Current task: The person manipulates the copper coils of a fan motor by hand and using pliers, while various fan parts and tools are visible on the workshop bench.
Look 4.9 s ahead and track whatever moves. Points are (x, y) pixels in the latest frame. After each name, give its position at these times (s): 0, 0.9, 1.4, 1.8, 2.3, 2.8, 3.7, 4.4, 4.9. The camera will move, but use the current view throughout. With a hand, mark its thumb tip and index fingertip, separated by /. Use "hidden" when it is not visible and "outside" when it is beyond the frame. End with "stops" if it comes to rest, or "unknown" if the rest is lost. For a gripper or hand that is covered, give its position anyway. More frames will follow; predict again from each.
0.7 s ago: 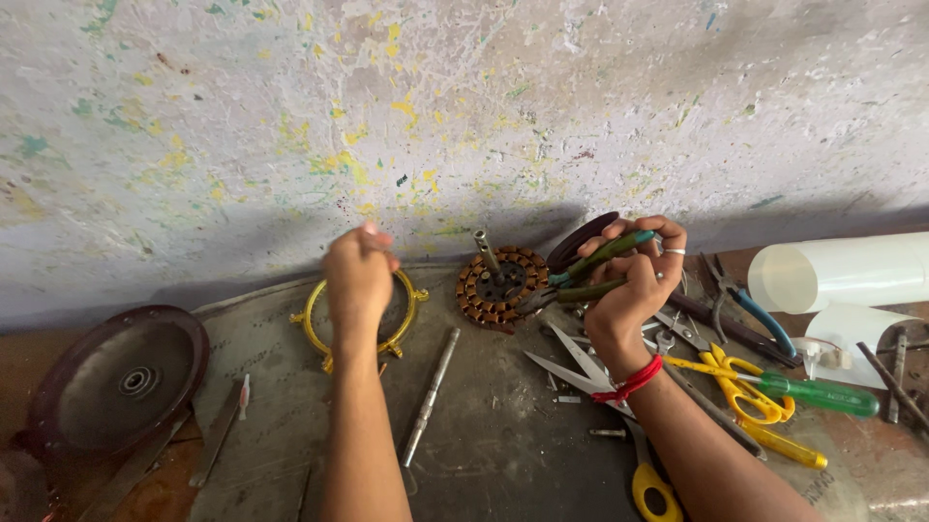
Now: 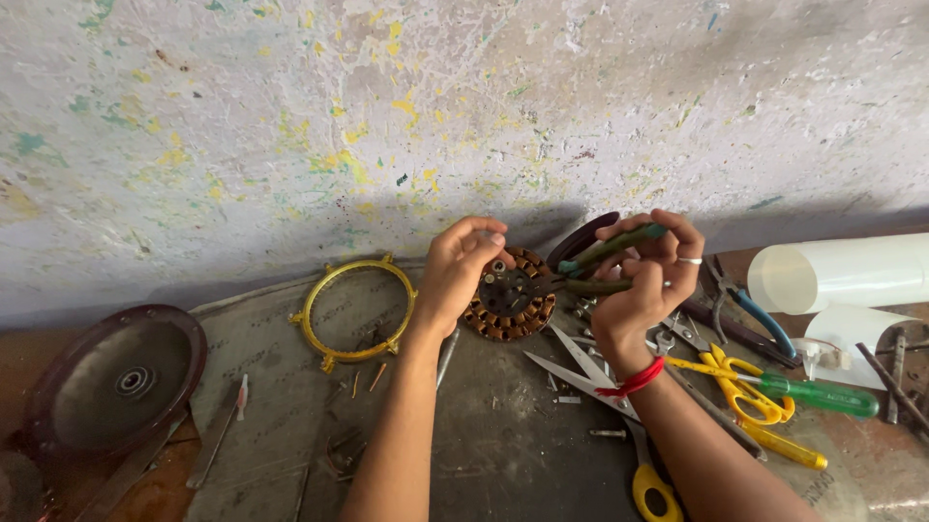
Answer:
fan motor stator with copper coils: (509, 296) (515, 297) (509, 296) (510, 296) (511, 295) (509, 295) (507, 285) (518, 278) (476, 240)
green-handled pliers: (591, 268) (585, 264) (573, 268) (574, 276) (574, 275) (565, 272) (592, 269) (602, 268) (606, 266)
left hand: (500, 239)/(507, 231) (519, 262)/(515, 254) (516, 260)/(515, 253) (516, 259)/(515, 253) (516, 256)/(515, 251) (512, 253)/(510, 251) (496, 247)/(490, 233) (539, 301)/(524, 276) (487, 240)/(472, 246)
right hand: (637, 262)/(663, 213) (601, 248)/(617, 235) (597, 255)/(605, 236) (592, 261)/(595, 243) (592, 261)/(602, 245) (587, 260)/(593, 243) (618, 254)/(633, 233) (629, 249)/(649, 228) (629, 245)/(649, 229)

